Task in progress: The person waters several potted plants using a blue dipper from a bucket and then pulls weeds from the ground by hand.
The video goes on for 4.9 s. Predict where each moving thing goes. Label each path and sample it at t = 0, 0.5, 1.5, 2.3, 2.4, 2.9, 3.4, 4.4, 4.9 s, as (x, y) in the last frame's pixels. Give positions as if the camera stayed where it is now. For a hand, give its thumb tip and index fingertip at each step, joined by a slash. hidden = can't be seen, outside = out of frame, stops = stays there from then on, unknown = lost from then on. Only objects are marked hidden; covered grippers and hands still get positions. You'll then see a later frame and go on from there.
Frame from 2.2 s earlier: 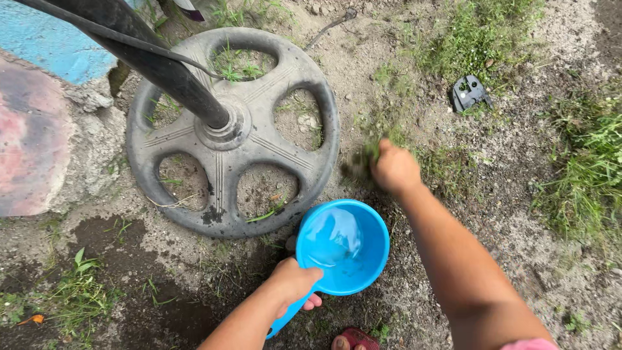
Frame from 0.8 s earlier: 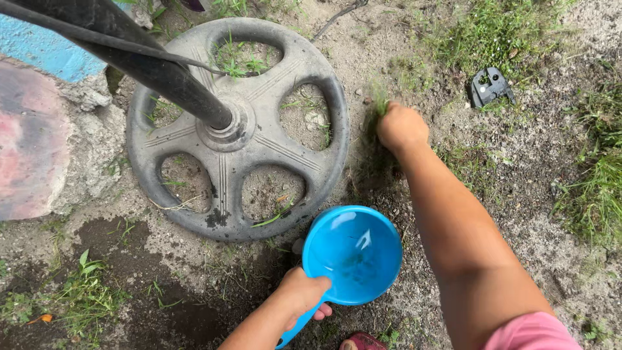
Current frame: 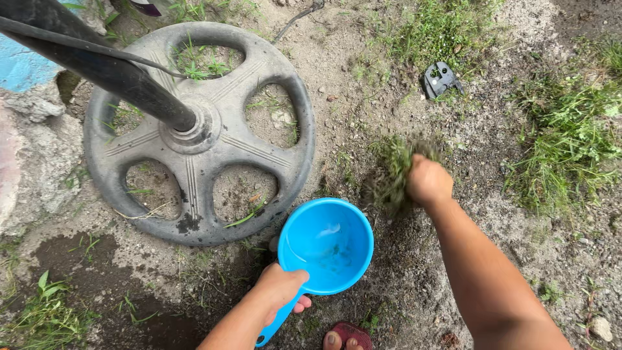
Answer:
blue plastic dipper: (322, 252) (319, 248) (294, 281) (298, 280) (295, 282) (273, 275) (322, 342) hidden hidden
clump of grassy weeds: (398, 171) (410, 164) (411, 166) (367, 162) (364, 168) (356, 209) (469, 311) (459, 191) (459, 191)
left hand: (304, 277)/(307, 278) (305, 272)/(308, 273) (272, 312)/(276, 318) (278, 313)/(282, 317) (276, 314)/(281, 322) (254, 311)/(257, 316) outside unknown
right hand: (414, 169)/(414, 172) (434, 154)/(437, 163) (435, 164)/(437, 170) (378, 157)/(387, 141) (374, 161)/(380, 148) (342, 238)/(328, 218) outside/(475, 306) unknown

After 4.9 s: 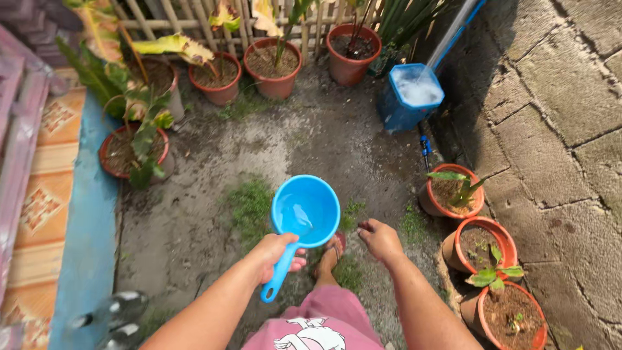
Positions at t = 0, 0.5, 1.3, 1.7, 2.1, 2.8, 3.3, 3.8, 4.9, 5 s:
blue plastic dipper: (302, 219) (318, 121) (408, 57) (418, 61) (420, 62) (417, 63) (426, 62) (420, 57) hidden hidden
blue faucet lever: hidden outside outside outside outside outside (499, 1) hidden hidden hidden
left hand: (295, 236)/(301, 243) (325, 120)/(330, 126) (418, 38)/(418, 46) (431, 41)/(433, 47) (439, 43)/(438, 47) (437, 47)/(437, 50) (442, 40)/(442, 48) (403, 39)/(404, 36) (307, 111)/(301, 116) (305, 107)/(299, 112)
right hand: (359, 232)/(362, 226) (390, 109)/(389, 109) (475, 20)/(470, 23) (465, 25)/(453, 31) outside outside (459, 41)/(449, 51) (428, 48)/(425, 53) (261, 68)/(263, 76) (254, 72)/(255, 80)

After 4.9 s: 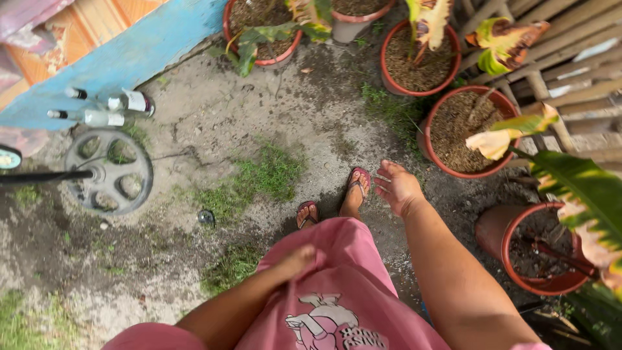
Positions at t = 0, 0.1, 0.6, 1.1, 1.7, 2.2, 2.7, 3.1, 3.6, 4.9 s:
handful of small leafy weeds: (394, 115) (394, 115) (394, 115) (394, 115) (383, 109) (347, 123) (378, 101) (346, 98) (343, 99) (395, 115)
left hand: (303, 281)/(309, 261) (308, 276)/(312, 257) (332, 185)/(339, 180) (324, 129)/(323, 117) (278, 155)/(271, 142) (272, 159)/(267, 150) (267, 165)/(261, 158) (259, 178)/(253, 171) (256, 185)/(250, 179) (257, 177)/(252, 168)
right hand: (384, 165)/(381, 164) (379, 152)/(376, 152) (354, 118)/(355, 116) (369, 116)/(363, 108) (378, 113)/(388, 111) (351, 122)/(355, 122) (376, 109)/(382, 103) (351, 100)/(353, 98) (348, 94)/(352, 89) (377, 123)/(382, 116)

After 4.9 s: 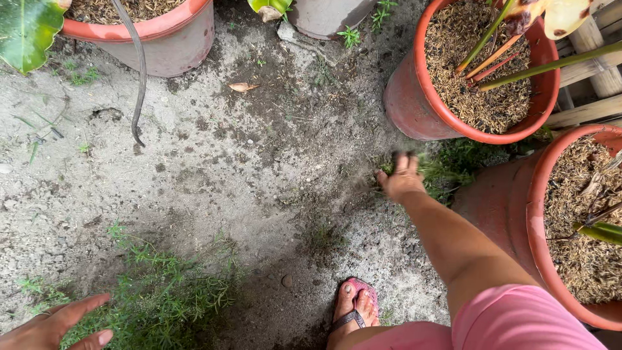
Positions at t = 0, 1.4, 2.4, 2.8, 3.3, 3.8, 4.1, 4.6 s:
handful of small leafy weeds: (413, 173) (377, 188) (381, 191) (362, 174) (353, 196) (315, 238) (312, 232) (314, 189)
left hand: (107, 333)/(104, 298) (113, 323)/(106, 292) (109, 328)/(105, 295) (114, 326)/(109, 292) (111, 329)/(106, 296) (130, 320)/(123, 286) (126, 325)/(122, 288) (125, 325)/(118, 290)
right hand: (383, 190)/(388, 176) (368, 177)/(383, 158) (383, 186)/(394, 189) (370, 174)/(365, 161) (362, 206)/(364, 198) (337, 260)/(322, 263) (327, 252)/(317, 250) (327, 205)/(307, 199)

